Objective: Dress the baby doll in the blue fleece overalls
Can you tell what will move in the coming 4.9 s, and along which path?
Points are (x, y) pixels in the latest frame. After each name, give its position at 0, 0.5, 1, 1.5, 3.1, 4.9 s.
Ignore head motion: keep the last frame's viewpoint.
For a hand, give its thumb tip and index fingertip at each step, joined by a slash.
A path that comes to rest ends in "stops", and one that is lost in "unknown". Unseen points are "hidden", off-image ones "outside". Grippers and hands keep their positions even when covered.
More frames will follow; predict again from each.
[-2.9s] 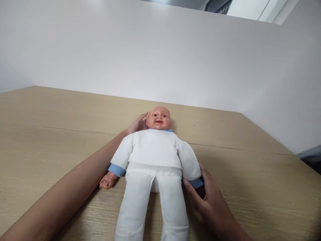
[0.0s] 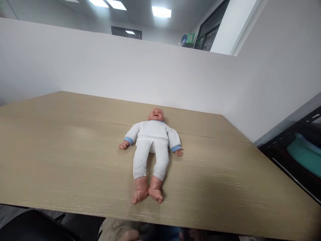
blue fleece overalls: hidden (167, 237) (156, 235) (147, 164) (156, 144) (159, 148)
left hand: (156, 171)/(158, 156) (171, 134)/(173, 136) outside/(156, 185) (148, 146)/(147, 141) (151, 127)/(161, 120) (145, 142)/(144, 142)

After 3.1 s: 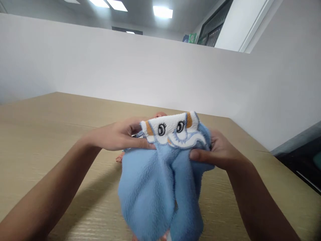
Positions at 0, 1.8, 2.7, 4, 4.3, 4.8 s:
blue fleece overalls: (165, 171) (169, 179) (159, 224) (155, 219) (153, 221) (153, 205)
left hand: (157, 146)/(170, 133) (149, 171)/(147, 168) (145, 227)/(149, 199) (141, 211)/(140, 202) (140, 214)/(141, 203) (134, 198)/(130, 183)
right hand: (185, 158)/(175, 141) (199, 224)/(165, 181) (158, 210)/(165, 210) unknown

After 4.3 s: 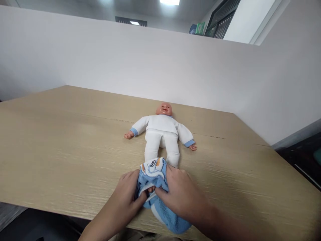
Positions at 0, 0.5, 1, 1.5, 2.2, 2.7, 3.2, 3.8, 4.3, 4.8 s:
blue fleece overalls: (159, 192) (159, 180) (162, 161) (168, 165) (171, 170) (172, 173) (172, 173) (171, 170) (171, 168) (170, 159)
left hand: (148, 187)/(148, 179) (143, 174)/(140, 163) (143, 156)/(144, 149) (150, 152)/(151, 140) (177, 151)/(178, 153) (169, 166)/(174, 152) (168, 170)/(172, 168) (160, 173)/(168, 169) (162, 171)/(172, 166) (159, 170)/(169, 164)
right hand: (156, 185)/(156, 174) (162, 177)/(158, 168) (161, 167)/(159, 149) (173, 165)/(168, 147) (188, 159)/(187, 153) (184, 160)/(182, 160) (182, 172)/(182, 172) (188, 161)/(180, 162) (191, 183)/(172, 176) unknown

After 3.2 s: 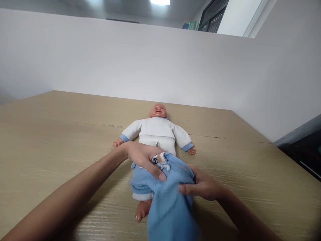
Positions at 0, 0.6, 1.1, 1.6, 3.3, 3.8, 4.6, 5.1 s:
blue fleece overalls: (167, 189) (165, 185) (165, 183) (163, 172) (163, 206) (167, 203) (167, 188) (163, 176)
left hand: (161, 187)/(167, 182) (151, 192)/(162, 184) (153, 189)/(166, 179) (150, 188)/(163, 177) (155, 192)/(167, 177) (160, 196)/(167, 180) (165, 193)/(170, 172) (167, 183)/(160, 172)
right hand: (178, 189)/(179, 185) (184, 173)/(176, 173) (189, 205)/(168, 192) unknown

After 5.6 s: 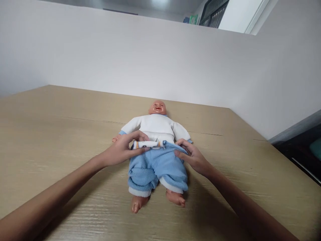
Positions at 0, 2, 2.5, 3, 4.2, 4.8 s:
baby doll in white outfit: (157, 135) (154, 136) (153, 139) (154, 142) stops
blue fleece overalls: (158, 164) (153, 152) (152, 156) (152, 160) stops
left hand: (148, 149)/(148, 143) (137, 135)/(141, 135) (138, 135)/(143, 139) (137, 137)/(142, 134) unknown
right hand: (174, 150)/(176, 149) (176, 141)/(168, 144) (172, 140)/(162, 149) unknown

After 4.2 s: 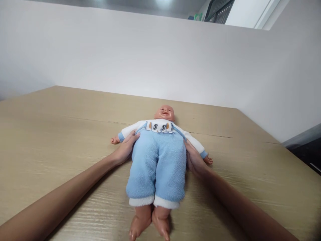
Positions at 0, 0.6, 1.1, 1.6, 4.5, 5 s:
right hand: (181, 138)/(177, 135) (180, 138)/(176, 136) (177, 148)/(176, 147) (182, 139)/(175, 140) (180, 142)/(175, 140) (183, 143)/(183, 143)

